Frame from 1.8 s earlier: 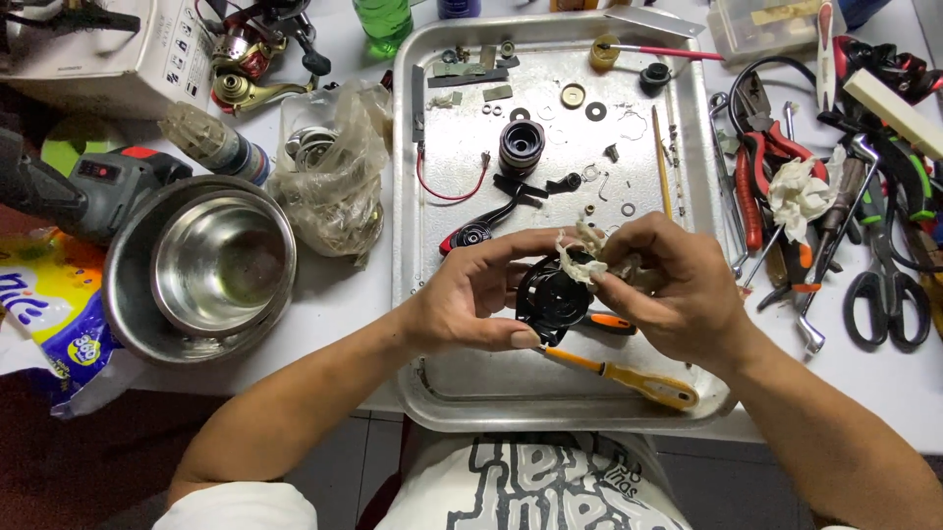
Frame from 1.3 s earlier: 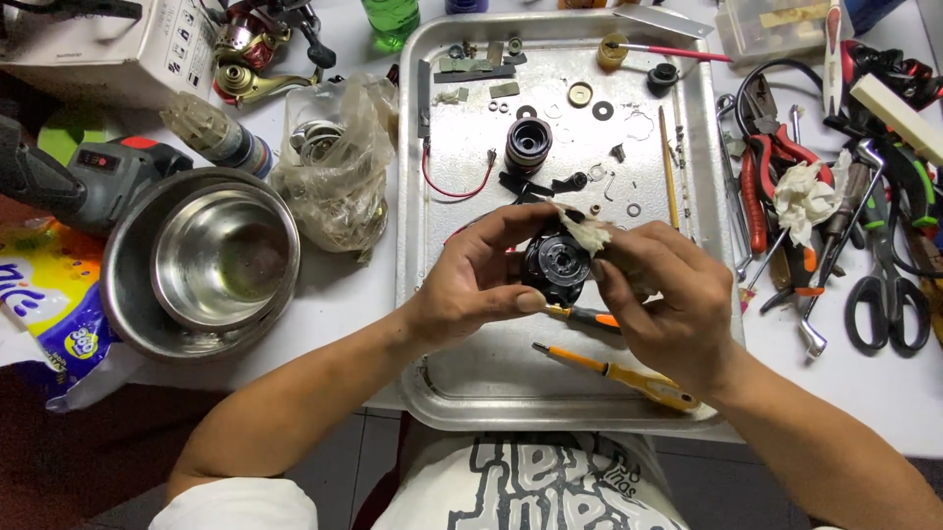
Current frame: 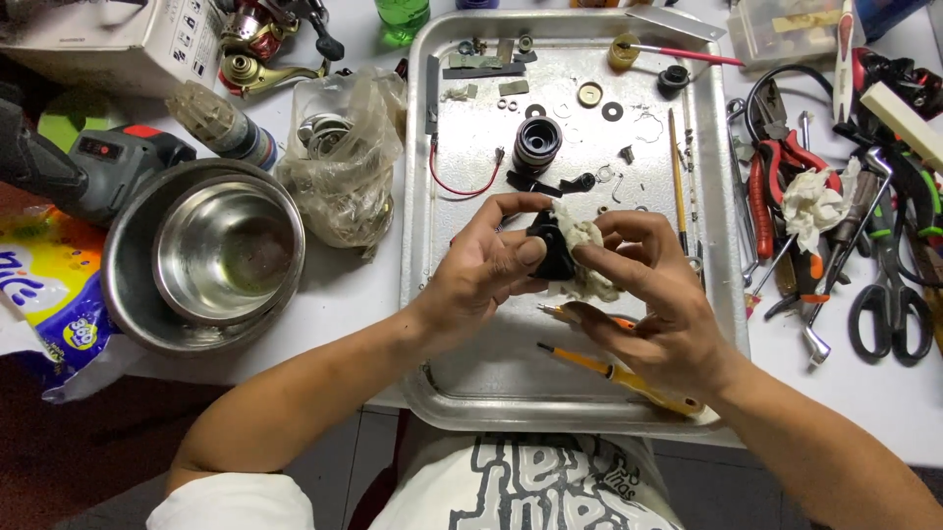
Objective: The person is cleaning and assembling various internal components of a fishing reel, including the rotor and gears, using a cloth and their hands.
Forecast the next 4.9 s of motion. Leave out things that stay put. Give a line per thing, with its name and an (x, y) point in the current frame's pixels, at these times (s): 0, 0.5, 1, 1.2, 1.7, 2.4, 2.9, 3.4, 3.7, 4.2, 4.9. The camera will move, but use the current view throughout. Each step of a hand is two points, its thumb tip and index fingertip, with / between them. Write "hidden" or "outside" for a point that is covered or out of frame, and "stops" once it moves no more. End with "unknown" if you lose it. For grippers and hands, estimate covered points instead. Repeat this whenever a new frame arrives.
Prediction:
black fishing reel rotor: (553, 247) (558, 246) (549, 247) (549, 246) (553, 252) (566, 291) (550, 267) (547, 259) (580, 296) (545, 264) (551, 263)
stained off-white cleaning cloth: (585, 253) (615, 244) (608, 255) (605, 261) (583, 274) (595, 292) (587, 255) (585, 253) (561, 256) (572, 266) (591, 246)
left hand: (536, 251)/(547, 207) (546, 233)/(570, 235) (541, 236)/(560, 232) (549, 240)/(556, 227) (559, 261)/(568, 233) (563, 283)/(602, 243) (537, 234)/(591, 237) (529, 222)/(582, 222) (579, 287)/(599, 272) (527, 234)/(581, 237) (528, 232)/(589, 267)
right hand: (571, 321)/(583, 248) (614, 271)/(620, 243) (587, 291)/(596, 265) (611, 288)/(615, 254) (565, 315)/(585, 281) (608, 305)/(597, 278) (583, 277)/(558, 257) (595, 280)/(556, 262) (607, 266)/(573, 240) (578, 306)/(587, 248) (613, 253)/(597, 211)

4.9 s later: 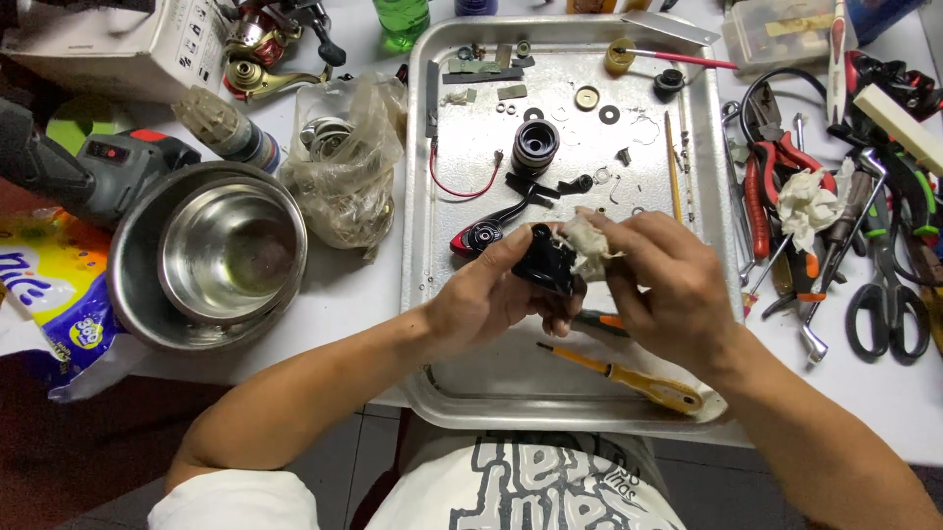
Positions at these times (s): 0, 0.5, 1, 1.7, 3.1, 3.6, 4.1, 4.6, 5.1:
black fishing reel rotor: (547, 262) (533, 255) (526, 253) (514, 218) (583, 284) (572, 267) (574, 280) (567, 294) (570, 290)
stained off-white cleaning cloth: (586, 246) (563, 250) (561, 259) (561, 266) (618, 302) (630, 289) (613, 303) (605, 305) (624, 291)
left hand: (524, 232)/(584, 266) (504, 215)/(583, 261) (497, 213)/(581, 234) (478, 203)/(540, 183) (591, 338)/(600, 239) (569, 307)/(578, 232) (586, 333)/(592, 236) (583, 309)/(587, 293) (580, 318)/(585, 281)
right hand: (608, 253)/(591, 211) (596, 266)/(555, 242) (595, 272)/(554, 239) (582, 297)/(555, 258) (599, 296)/(600, 279) (634, 271)/(640, 287) (601, 291)/(616, 277) (584, 293)/(597, 272) (591, 293)/(601, 246)

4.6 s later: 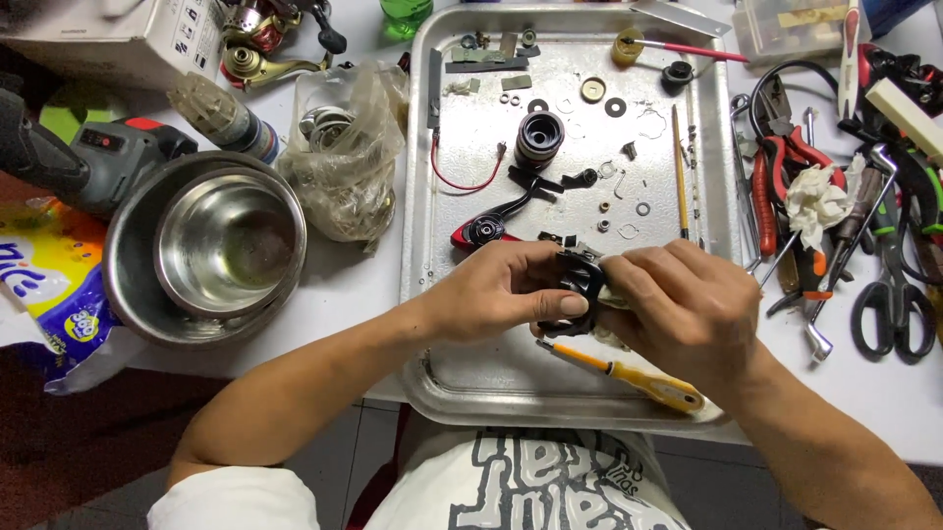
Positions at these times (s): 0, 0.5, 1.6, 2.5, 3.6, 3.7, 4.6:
black fishing reel rotor: (572, 290) (575, 285) (586, 334) (564, 334) (551, 244) (550, 243) (542, 236)
stained off-white cleaning cloth: (610, 302) (629, 287) (607, 356) (610, 319) (626, 274) (596, 289) (590, 284)
left hand: (587, 305)/(592, 289) (584, 314)/(590, 276) (568, 325)/(601, 319) (578, 323)/(557, 333) (555, 246)/(556, 230) (556, 242)/(557, 234) (546, 232)/(544, 231)
right hand: (588, 289)/(603, 268) (595, 289)/(606, 241) (577, 311)/(567, 293) (606, 353)/(601, 327) (625, 266)/(649, 241) (582, 313)/(610, 277) (604, 290)/(601, 266)

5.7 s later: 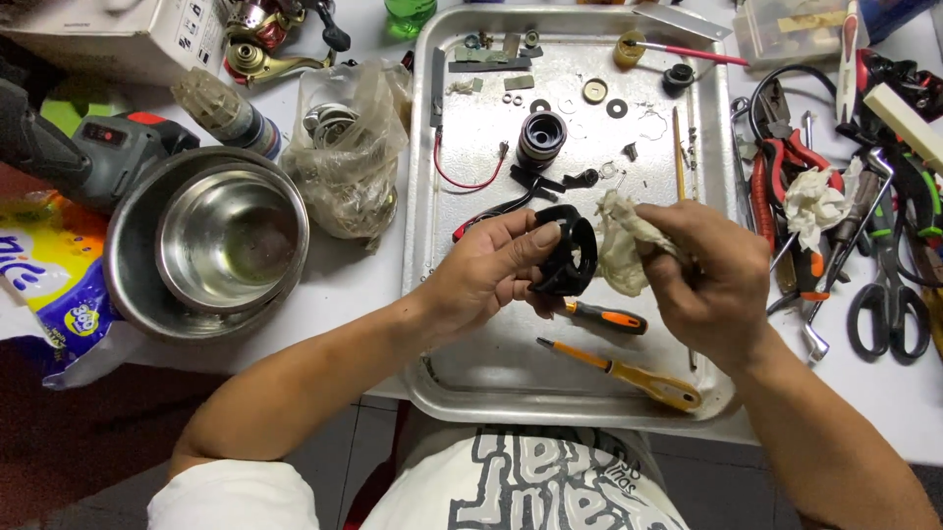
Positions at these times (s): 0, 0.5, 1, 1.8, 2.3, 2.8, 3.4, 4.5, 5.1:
black fishing reel rotor: (564, 252) (568, 254) (565, 264) (558, 273) (550, 254) (557, 285) (549, 276) (538, 257) (557, 251)
stained off-white cleaning cloth: (623, 241) (581, 291) (624, 281) (582, 265) (578, 283) (610, 294) (604, 310) (572, 288) (617, 255)
left hand: (550, 232)/(565, 242) (545, 224)/(570, 256) (549, 224)/(586, 267) (542, 244)/(588, 227) (539, 255)/(569, 186) (558, 303)/(578, 188) (544, 294)/(567, 190) (519, 248)/(556, 173) (575, 288)/(580, 236)
right hand: (649, 242)/(636, 217) (573, 305)/(572, 308) (601, 277)/(635, 271) (602, 284)/(587, 241) (597, 301)/(588, 255) (621, 276)/(600, 249) (617, 304)/(580, 267) (587, 288)/(551, 246) (648, 267)/(639, 243)

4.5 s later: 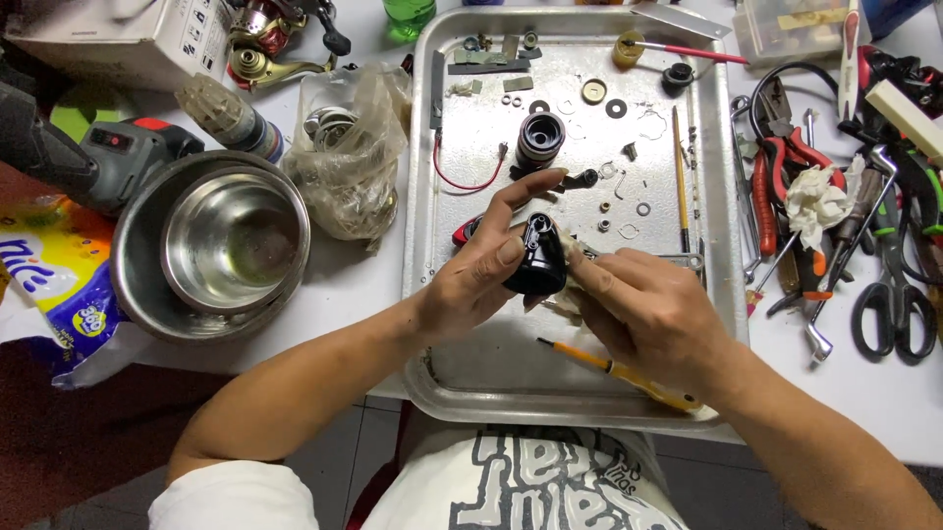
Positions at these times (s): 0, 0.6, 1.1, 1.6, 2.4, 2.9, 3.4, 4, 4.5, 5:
black fishing reel rotor: (538, 256) (557, 250) (544, 264) (546, 265) (550, 261) (544, 258) (560, 275) (552, 267) stops
stained off-white cleaning cloth: (572, 287) (617, 254) (553, 259) (574, 271) (563, 294) (554, 288) (545, 311) (562, 310) (599, 279) (602, 289)
left hand: (518, 246)/(556, 173) (574, 286)/(580, 235) (560, 296)/(576, 230) (559, 274)/(578, 239) (527, 241)/(561, 262) (532, 229)/(553, 251) (557, 261)/(575, 258) (561, 262)/(572, 243) (576, 288)/(582, 213) (569, 293)/(559, 224)
right hand: (587, 287)/(550, 245) (648, 266)/(639, 242) (553, 312)/(550, 244) (556, 320)/(568, 253) (546, 343)/(529, 293) (545, 326)/(548, 280) (568, 335)/(545, 314) (574, 299)/(559, 284) (632, 278)/(617, 252) (633, 276)/(641, 256)

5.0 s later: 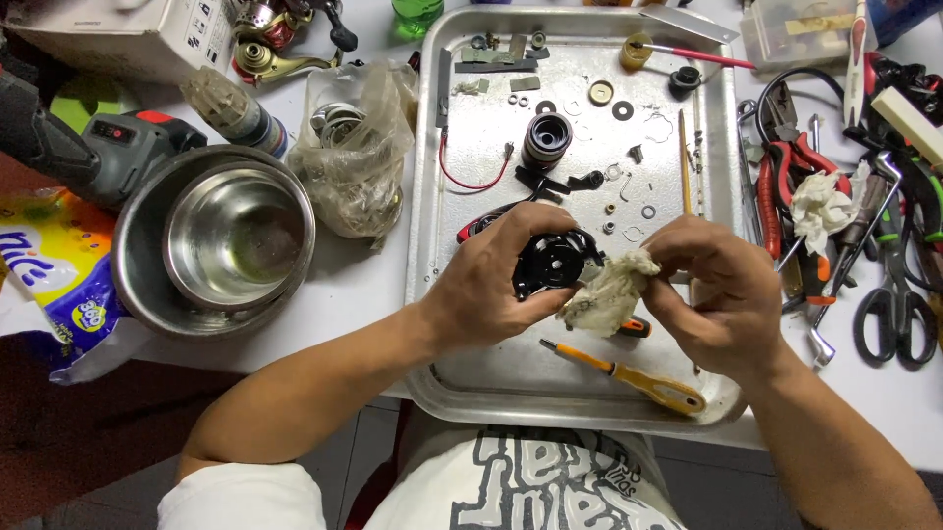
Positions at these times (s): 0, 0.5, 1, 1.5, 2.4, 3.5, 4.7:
black fishing reel rotor: (553, 265) (554, 293) (559, 291) (542, 283) (557, 270) (560, 282) (554, 314)
stained off-white cleaning cloth: (609, 291) (582, 304) (603, 280) (582, 278) (617, 263) (619, 318) (669, 321)
left hand: (575, 295)/(567, 225) (584, 310)/(582, 246) (588, 305)/(577, 234) (590, 319)/(570, 230) (585, 301)/(554, 204) (586, 309)/(575, 252) (562, 339)/(578, 289)
right hand: (640, 279)/(648, 258) (590, 288)/(596, 263) (593, 291)/(598, 252) (572, 309)/(567, 269) (635, 283)/(627, 263) (607, 326)/(594, 315) (615, 236)/(619, 220)

